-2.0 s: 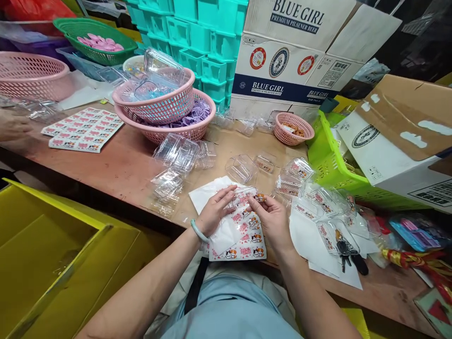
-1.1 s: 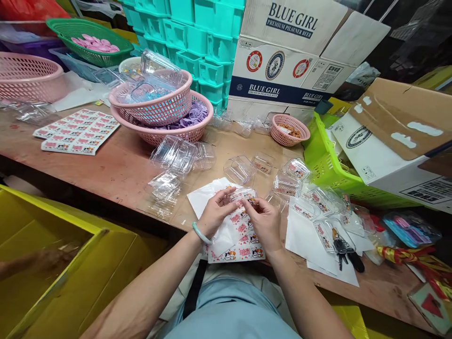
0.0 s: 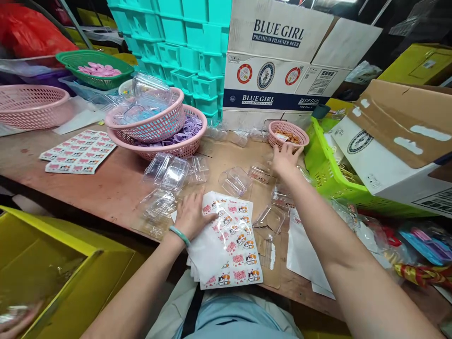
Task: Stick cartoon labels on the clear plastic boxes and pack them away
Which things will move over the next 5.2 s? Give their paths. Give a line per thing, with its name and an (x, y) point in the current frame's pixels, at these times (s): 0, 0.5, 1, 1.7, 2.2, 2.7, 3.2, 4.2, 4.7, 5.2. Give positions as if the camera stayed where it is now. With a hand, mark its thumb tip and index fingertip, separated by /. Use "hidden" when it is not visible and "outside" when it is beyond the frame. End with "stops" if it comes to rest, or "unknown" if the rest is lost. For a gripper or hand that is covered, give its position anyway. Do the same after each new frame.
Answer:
clear plastic box: (232, 184) (232, 184) (232, 184) (232, 184) (238, 181) (221, 186) (213, 194) (230, 211) stops
cartoon cat sticker: (264, 188) (275, 171) stops
cartoon cat sticker: hidden hidden (228, 211) (234, 213) (276, 183) (239, 174) (229, 180) (233, 216) stops
left hand: (215, 210)/(205, 188) (212, 211)/(210, 205) (218, 218)/(212, 194) (230, 215)/(233, 204) (245, 199)/(241, 171) (226, 194)/(221, 181) (202, 195)/(203, 187) (218, 212)/(218, 200) (217, 213)/(219, 200) (215, 209)/(219, 199)
right hand: (268, 159)/(275, 147) (208, 229)/(212, 212) (215, 229)/(215, 219) (239, 215)/(236, 206) (265, 184)/(268, 175) (229, 202)/(237, 155) (219, 191)/(224, 159) (234, 214)/(235, 214) (230, 212)/(231, 214) (230, 212)/(230, 215)

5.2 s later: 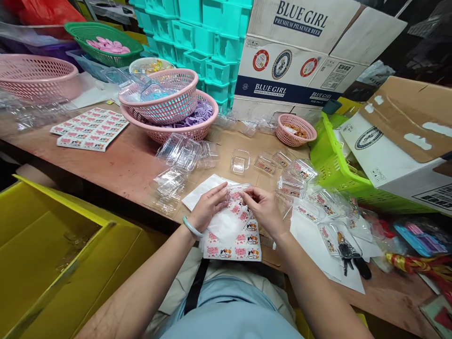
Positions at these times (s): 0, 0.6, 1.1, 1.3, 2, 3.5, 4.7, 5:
clear plastic box: (237, 195) (240, 195) (241, 193) (241, 196) (238, 197) (235, 198) (244, 197) (263, 184)
cartoon cat sticker: (242, 197) (242, 200) (245, 198) (245, 201) (255, 196) (238, 199) (247, 197) (258, 189)
left hand: (227, 190)/(229, 183) (230, 193)/(230, 185) (235, 200)/(232, 183) (241, 212)/(234, 178) (233, 211)/(238, 185) (229, 211)/(239, 186) (239, 206)/(243, 188) (235, 192)/(240, 181)
right hand: (241, 193)/(240, 196) (241, 203)/(239, 204) (246, 200)/(245, 202) (247, 199)/(247, 202) (258, 198)/(256, 199) (238, 195)/(238, 199) (244, 196)/(255, 182) (265, 186)/(267, 172)

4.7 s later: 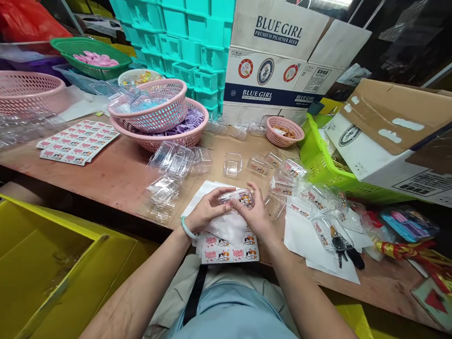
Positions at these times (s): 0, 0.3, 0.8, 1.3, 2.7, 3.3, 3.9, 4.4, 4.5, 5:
partly used cartoon sticker sheet: (230, 226) (230, 226) (226, 212) (218, 199) (226, 228) stops
clear plastic box: (237, 199) (255, 185) (266, 177) stops
clear plastic box: (232, 165) (232, 165) (232, 165) (232, 165) (232, 165) (232, 165) (226, 163) (230, 193) (233, 197) (235, 200)
cartoon cat sticker: (240, 199) (251, 190) (266, 179) stops
cartoon cat sticker: hidden hidden hidden (234, 185) hidden hidden (241, 152) (262, 183) (252, 192) (245, 200)
left hand: (232, 208)/(236, 190) (229, 195)/(233, 183) (218, 200)/(214, 180) (207, 196)/(200, 183) (227, 185)/(231, 185) (223, 189)/(225, 190) (211, 178)/(221, 180) (220, 191)/(221, 185) (221, 192)/(225, 188) (225, 196)/(229, 191)
right hand: (237, 198)/(248, 183) (257, 186)/(258, 173) (239, 194)/(239, 180) (236, 183)/(235, 186) (226, 209)/(240, 177) (225, 205)/(239, 177) (236, 156)/(237, 138) (250, 189)/(252, 184) (249, 191)/(248, 195) (241, 201)/(241, 206)

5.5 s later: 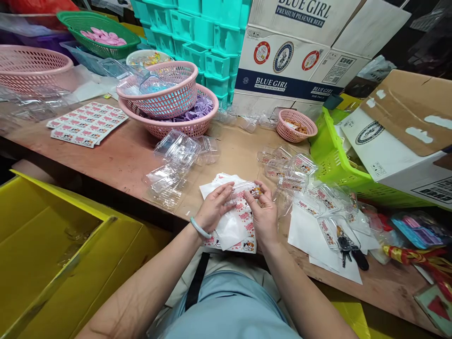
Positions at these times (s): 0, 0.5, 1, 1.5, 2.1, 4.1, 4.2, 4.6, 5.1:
partly used cartoon sticker sheet: (234, 221) (234, 221) (234, 221) (236, 213) (239, 182) stops
stack of cartoon sticker sheets: (233, 242) (233, 242) (233, 242) (233, 242) (226, 245) (235, 225) stops
clear plastic box: (243, 192) (243, 192) (245, 191) (248, 158) stops
cartoon cat sticker: (251, 193) (249, 193) (246, 196) (247, 160) hidden (249, 160) stops
cartoon cat sticker: hidden hidden hidden hidden (249, 189) (286, 184) (279, 199) (256, 178) hidden
left hand: (233, 187)/(236, 183) (240, 194)/(236, 184) (244, 198)/(239, 184) (221, 197)/(212, 175) (230, 196)/(204, 169) unknown
right hand: (246, 193)/(246, 200) (246, 194)/(244, 198) (257, 192)/(273, 176) (246, 160)/(251, 147) (256, 168)/(252, 166) (293, 184)/(290, 181) (271, 191)/(269, 183) (256, 179)/(255, 173) (244, 129)/(257, 101)

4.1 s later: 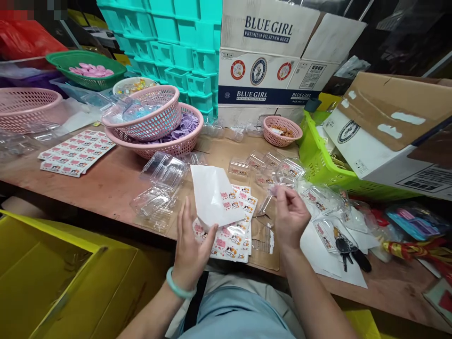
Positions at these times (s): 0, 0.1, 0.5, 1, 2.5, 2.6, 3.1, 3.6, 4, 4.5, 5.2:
clear plastic box: (234, 134) (234, 134) (234, 134) (236, 130) (223, 204) (225, 207) (227, 211) (223, 212) (223, 212) (235, 215) (335, 232)
cartoon cat sticker: (272, 193) (266, 209) (243, 189) hidden (247, 182) (240, 198) (236, 211) (230, 213) (229, 213) (239, 218) (295, 232)
right hand: (278, 193)/(275, 189) (257, 202)/(254, 195) (242, 192)/(242, 184) (231, 140)/(240, 112) (242, 188)/(243, 184) (239, 199)/(239, 200) (236, 211)/(234, 215) (229, 213)/(228, 218) (230, 212)/(230, 219) (238, 219)/(253, 198) (299, 238)/(313, 224)

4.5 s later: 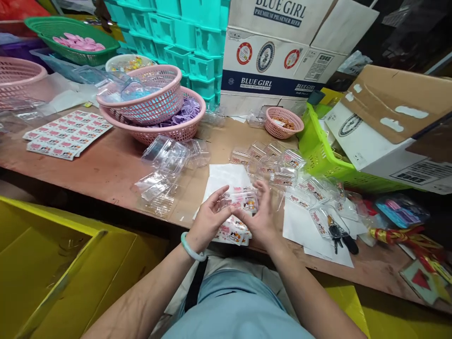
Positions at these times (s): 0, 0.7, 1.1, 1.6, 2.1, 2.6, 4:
partly used cartoon sticker sheet: (227, 184) (227, 184) (230, 189) (227, 203) (215, 201) (222, 195) (224, 201)
clear plastic box: (240, 200) (332, 217) (330, 222) stops
cartoon cat sticker: (243, 203) (295, 218) (327, 226) stops
left hand: (233, 205)/(227, 187) (231, 191)/(226, 180) (213, 200)/(205, 195) (202, 217)/(199, 217) (231, 222)/(231, 213) (228, 225)/(229, 217) (226, 222)/(234, 217)
right hand: (242, 205)/(256, 186) (297, 224)/(310, 211) (230, 217)/(225, 208) (232, 233)/(223, 233) (236, 228)/(238, 216) (235, 223)/(235, 209) (247, 211)/(242, 209)

